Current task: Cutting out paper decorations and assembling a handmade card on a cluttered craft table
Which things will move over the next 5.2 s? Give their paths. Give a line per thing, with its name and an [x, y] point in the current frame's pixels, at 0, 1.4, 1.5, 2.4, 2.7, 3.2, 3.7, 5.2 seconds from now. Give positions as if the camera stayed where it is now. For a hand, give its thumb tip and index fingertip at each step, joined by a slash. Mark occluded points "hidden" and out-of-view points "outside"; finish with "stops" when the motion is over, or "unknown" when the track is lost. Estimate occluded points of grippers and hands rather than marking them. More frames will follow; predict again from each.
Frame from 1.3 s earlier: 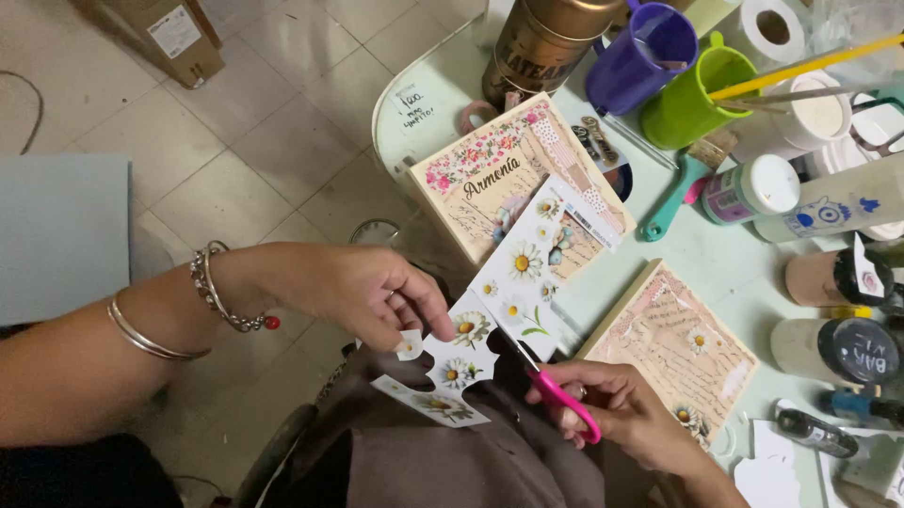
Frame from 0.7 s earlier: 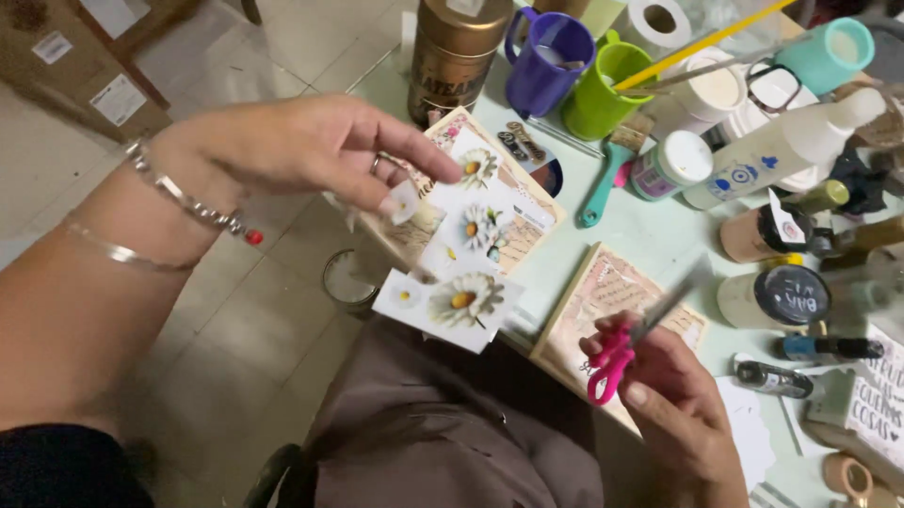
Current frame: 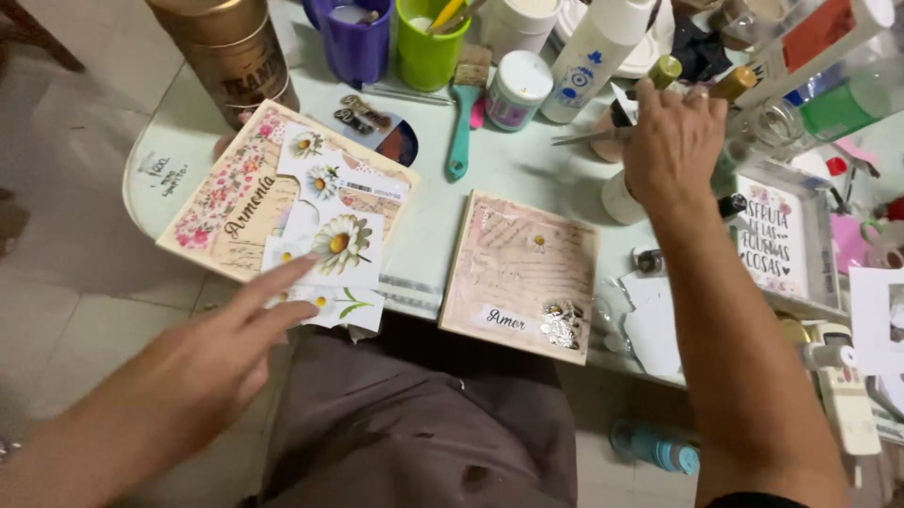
pink-handled scissors: [610, 135] [597, 427] [608, 444] [558, 459] [548, 453] [547, 455] [540, 449] [523, 453]
small daisy sticker cutout: [275, 321] [485, 410] [521, 431] [538, 403] [556, 404] [563, 412] [553, 403] [533, 400]
left hand: [246, 368]/[312, 314] [479, 417]/[483, 404] [509, 425]/[521, 421] [533, 416]/[532, 402] [549, 418]/[547, 415] [553, 426]/[551, 436] [544, 418]/[542, 408] [524, 395]/[523, 399]
right hand: [643, 126]/[644, 108] [529, 416]/[517, 392] [537, 434]/[529, 419] outside/[530, 437] outside/[513, 445] outside/[515, 445] [524, 507]/[504, 442] outside/[495, 450]

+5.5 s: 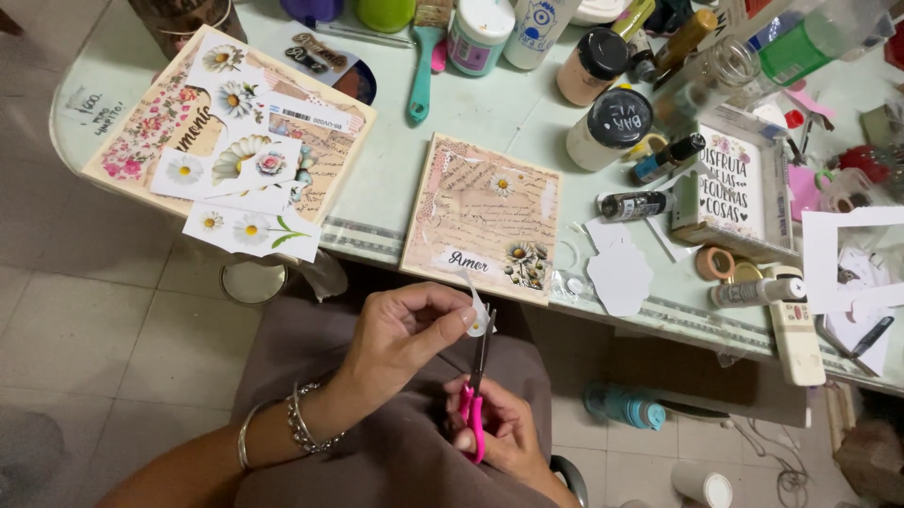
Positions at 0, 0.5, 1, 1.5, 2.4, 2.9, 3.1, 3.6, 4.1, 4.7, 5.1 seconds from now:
pink-handled scissors: [475, 385] [485, 381] [494, 385] [487, 385] [486, 385] [489, 387] [492, 390] [492, 386] [489, 388] stops
small daisy sticker cutout: [477, 322] [498, 316] [499, 333] [490, 334] [494, 326] [495, 327] [497, 337] [498, 335] [495, 332] stops
left hand: [468, 315]/[470, 320] [480, 324]/[478, 322] [491, 337]/[480, 340] [481, 339]/[472, 339] [487, 332]/[484, 327] [486, 332]/[484, 332] [490, 341]/[483, 341] [488, 339]/[484, 336] [484, 328]/[478, 331] [490, 335]/[484, 332] [485, 328]/[480, 329]
right hand: [457, 437]/[449, 386] [460, 429]/[456, 386] [479, 437]/[463, 380] [477, 438]/[457, 389] [469, 437]/[456, 389] [470, 439]/[458, 388] [481, 442]/[461, 389] [476, 438]/[462, 390] [471, 437]/[459, 393] stops

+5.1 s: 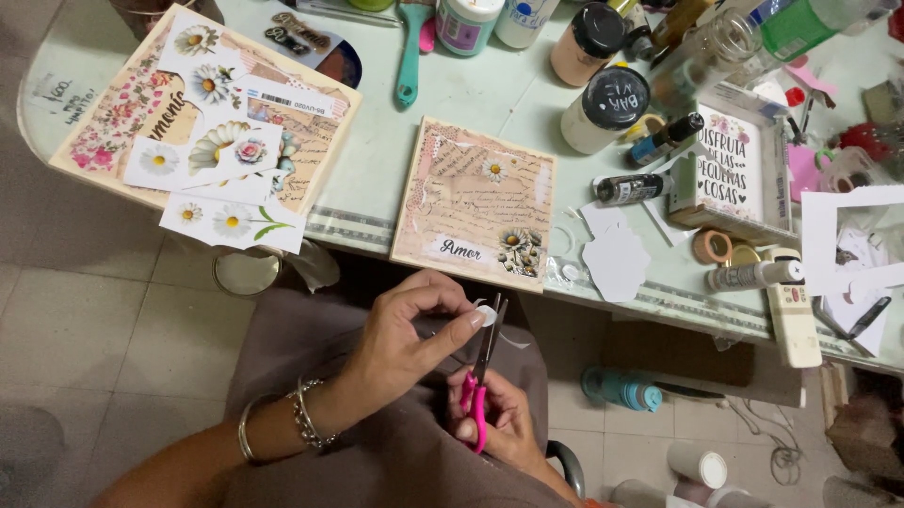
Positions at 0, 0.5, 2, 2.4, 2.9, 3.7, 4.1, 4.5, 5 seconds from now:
pink-handled scissors: [477, 375] [476, 378] [529, 340] [629, 276] [630, 260] stops
small daisy sticker cutout: [486, 316] [482, 316] [443, 316] [421, 322] [448, 287] [408, 319] [412, 317] [413, 307] [480, 331]
left hand: [477, 318]/[472, 318] [473, 316]/[469, 319] [442, 320]/[444, 312] [418, 326]/[419, 317] [445, 292]/[443, 288] [400, 319]/[403, 308] [403, 324]/[406, 317] [407, 305]/[402, 278] [476, 329]/[481, 321]
right hand: [460, 427]/[449, 382] [457, 428]/[449, 384] [523, 362]/[541, 350] [643, 314]/[652, 302] [505, 298]/[506, 279] [452, 217]/[458, 224] [445, 218]/[453, 223] [438, 257]/[447, 262] [487, 332]/[481, 339]

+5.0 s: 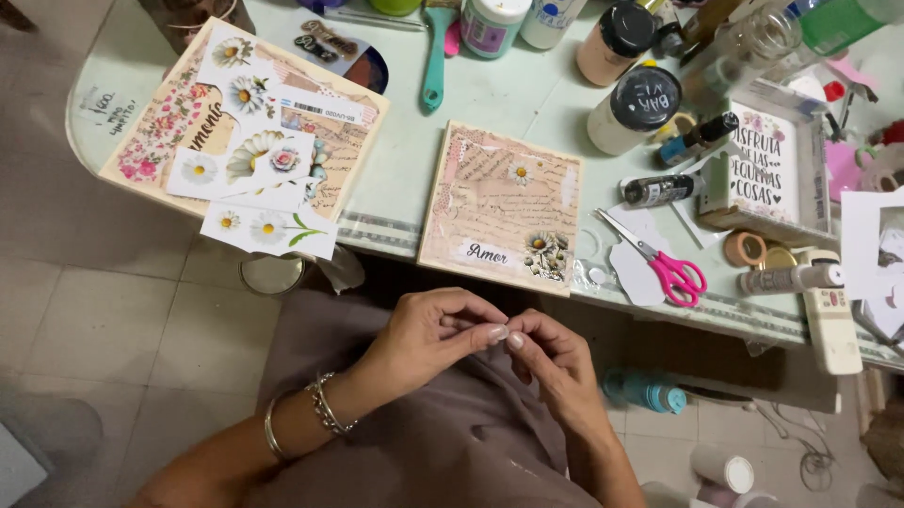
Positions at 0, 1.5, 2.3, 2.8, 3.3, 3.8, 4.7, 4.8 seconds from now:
small daisy sticker cutout: [504, 333] [501, 355] stops
left hand: [501, 331]/[505, 323] [494, 354]/[499, 344] [494, 352]/[498, 339] [492, 351]/[496, 336] [495, 350]/[497, 332] [493, 352]/[499, 341] stops
right hand: [511, 334]/[505, 341] [504, 354]/[499, 358] stops

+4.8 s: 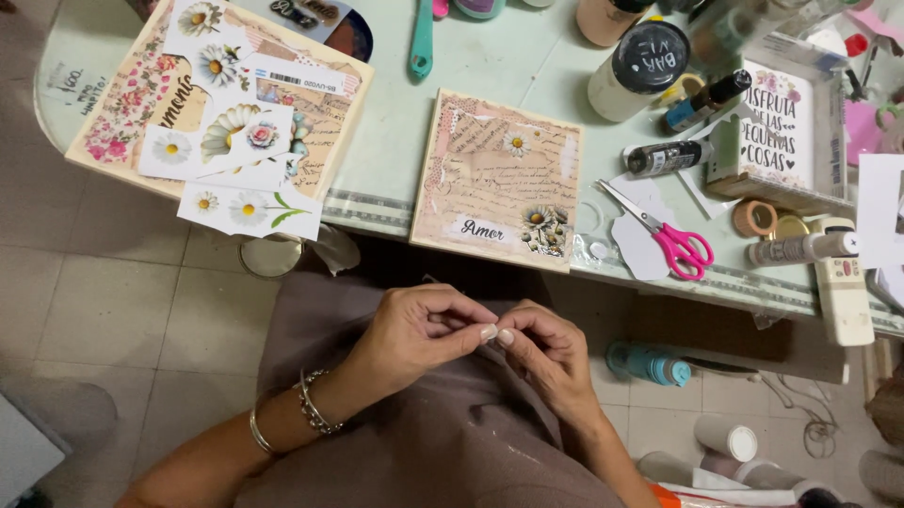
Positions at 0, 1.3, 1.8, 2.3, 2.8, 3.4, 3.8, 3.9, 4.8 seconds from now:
small daisy sticker cutout: [496, 330] [496, 326] [501, 313] [501, 315] [503, 317] [505, 323] [492, 329] [494, 327] [506, 277]
round white sticker backing: hidden hidden hidden hidden hidden [530, 303] [550, 281] [555, 276] [594, 234]
left hand: [489, 333]/[494, 321] [490, 329]/[497, 315] [487, 320]/[490, 297] [495, 330]/[499, 316] [495, 327]/[498, 319] [486, 340]/[496, 330] [465, 357]/[473, 346] [468, 353]/[473, 343] [494, 314]/[492, 297]
right hand: [503, 331]/[496, 337] [504, 327]/[499, 336] [515, 314]/[514, 318] [507, 326]/[508, 333] [507, 328]/[507, 334] [545, 310]/[543, 323] [639, 239]/[639, 250] [636, 221]/[645, 227] [519, 278]/[516, 287]

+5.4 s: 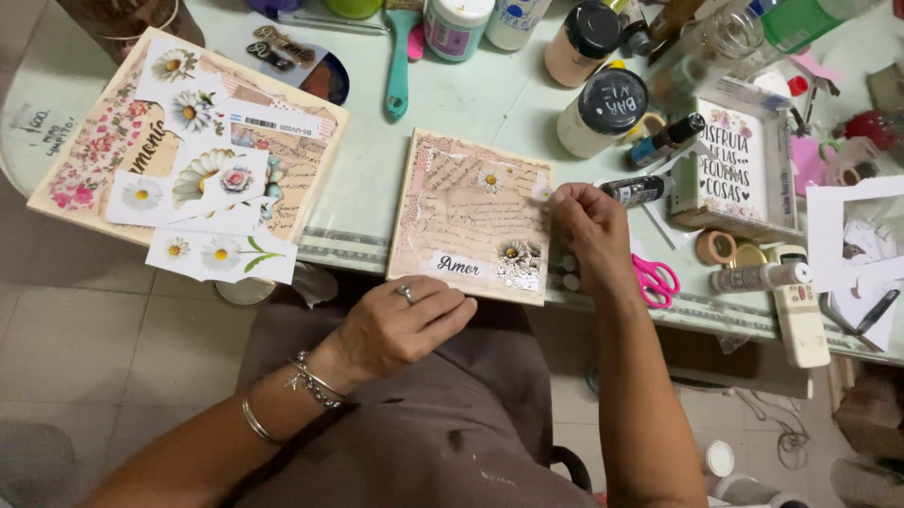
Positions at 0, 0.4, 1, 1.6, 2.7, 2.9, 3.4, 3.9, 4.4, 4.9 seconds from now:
left hand: [466, 316]/[472, 305] [442, 312]/[457, 295] [438, 310]/[457, 296] [437, 309]/[455, 297] [441, 305]/[459, 296] [440, 305]/[457, 296] [441, 305]/[457, 296] [440, 305]/[455, 296] [441, 309]/[456, 298] [424, 301]/[415, 261]
right hand: [555, 196]/[552, 203] [546, 190]/[547, 198] [545, 189]/[546, 199] [547, 191]/[548, 200] [545, 191]/[547, 199] [546, 192]/[548, 199] [544, 191]/[546, 198] [544, 193]/[548, 200] [539, 184]/[558, 191] [547, 200]/[549, 185]

